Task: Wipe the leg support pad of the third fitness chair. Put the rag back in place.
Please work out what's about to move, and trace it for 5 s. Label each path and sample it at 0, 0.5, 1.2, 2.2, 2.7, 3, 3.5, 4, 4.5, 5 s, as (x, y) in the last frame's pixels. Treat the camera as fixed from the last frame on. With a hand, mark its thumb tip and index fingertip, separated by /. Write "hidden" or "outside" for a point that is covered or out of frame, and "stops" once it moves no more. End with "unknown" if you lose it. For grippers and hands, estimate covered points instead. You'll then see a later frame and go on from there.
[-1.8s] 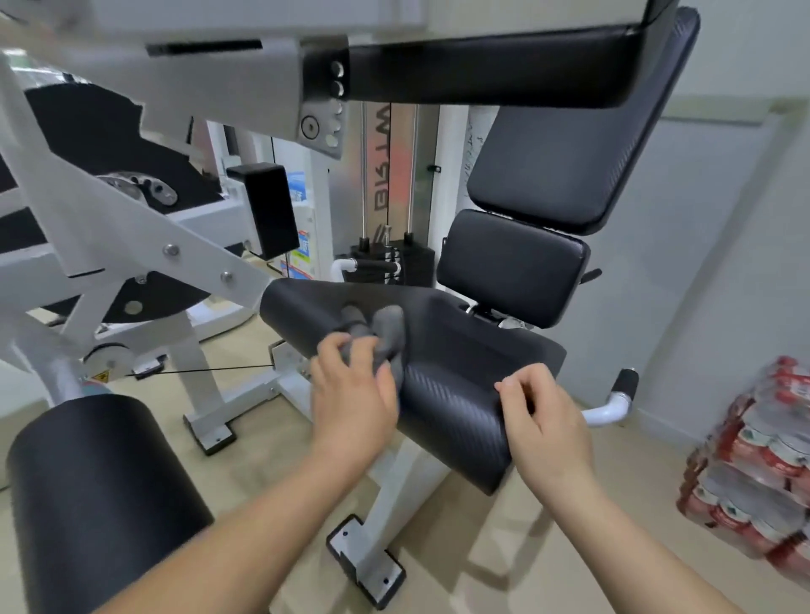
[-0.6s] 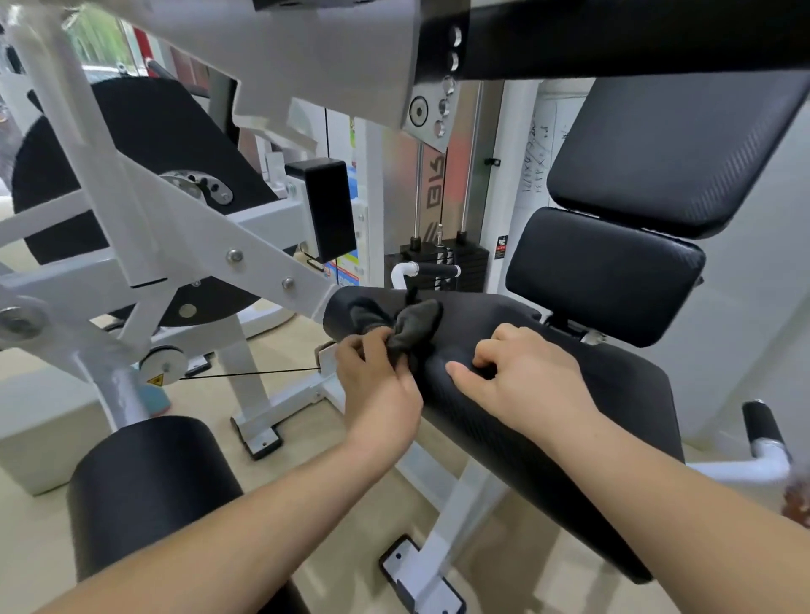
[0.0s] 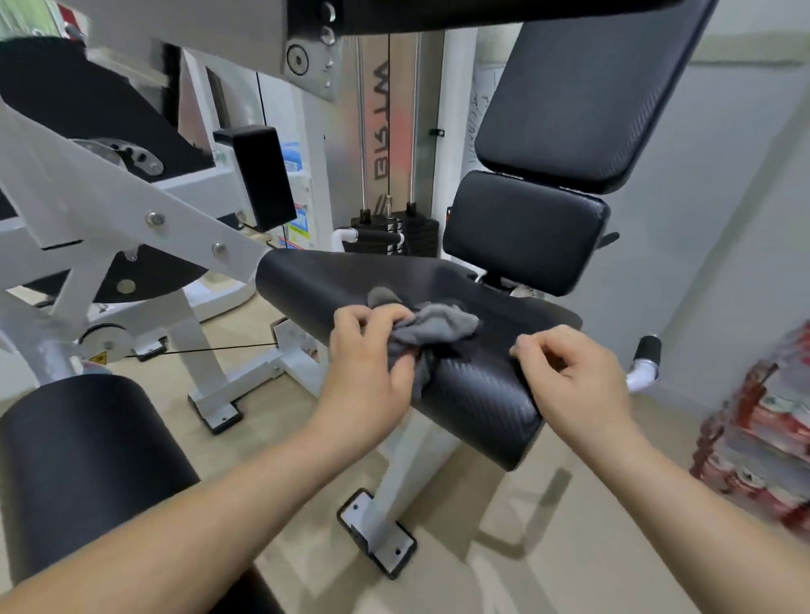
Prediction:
dark gray rag with green underside: (420, 329) (504, 383) hidden hidden outside outside outside outside outside outside
left hand: (407, 352)/(407, 314) (522, 422)/(510, 373) unknown
right hand: (526, 339)/(521, 370) (566, 318)/(528, 368) unknown

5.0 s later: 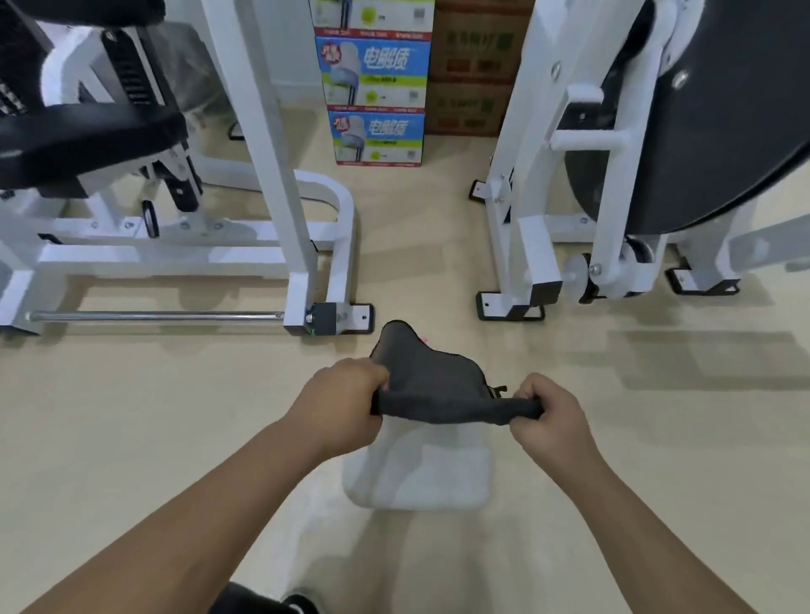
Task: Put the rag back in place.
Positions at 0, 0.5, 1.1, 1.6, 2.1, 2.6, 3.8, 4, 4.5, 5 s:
dark gray rag with green underside: (437, 382) (424, 452) (423, 448) (427, 446) (431, 437) (433, 433) (423, 444) (421, 442) (422, 441) (423, 435)
left hand: (363, 405)/(371, 405) (403, 475)/(391, 471) (388, 385)/(385, 385) (403, 360)/(399, 346) (382, 494)/(397, 468) (380, 462)/(403, 458) (365, 411)/(359, 394) (374, 429)/(359, 405) (373, 426)/(348, 409) (372, 405)/(365, 404)
right hand: (529, 428)/(533, 418) (459, 431)/(476, 445) (483, 384)/(490, 391) (492, 383)/(502, 383) (412, 511)/(433, 492) (462, 478)/(456, 472) (463, 384)/(466, 398) (457, 414)/(460, 390) (452, 411)/(464, 406) (455, 402)/(464, 401)

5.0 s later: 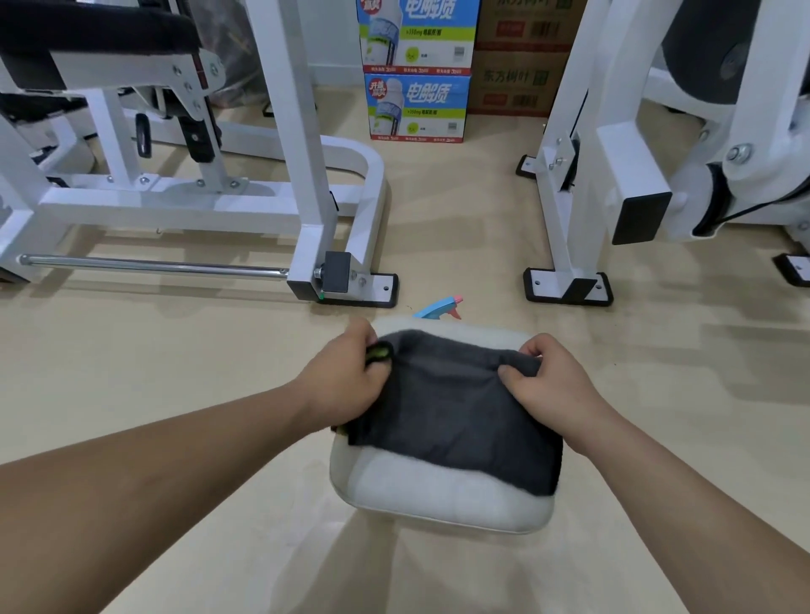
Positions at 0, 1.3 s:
dark gray rag with green underside: (453, 408) (473, 408)
left hand: (380, 356)/(370, 353) (455, 445)/(452, 367)
right hand: (503, 365)/(517, 364) (501, 388)/(523, 386)

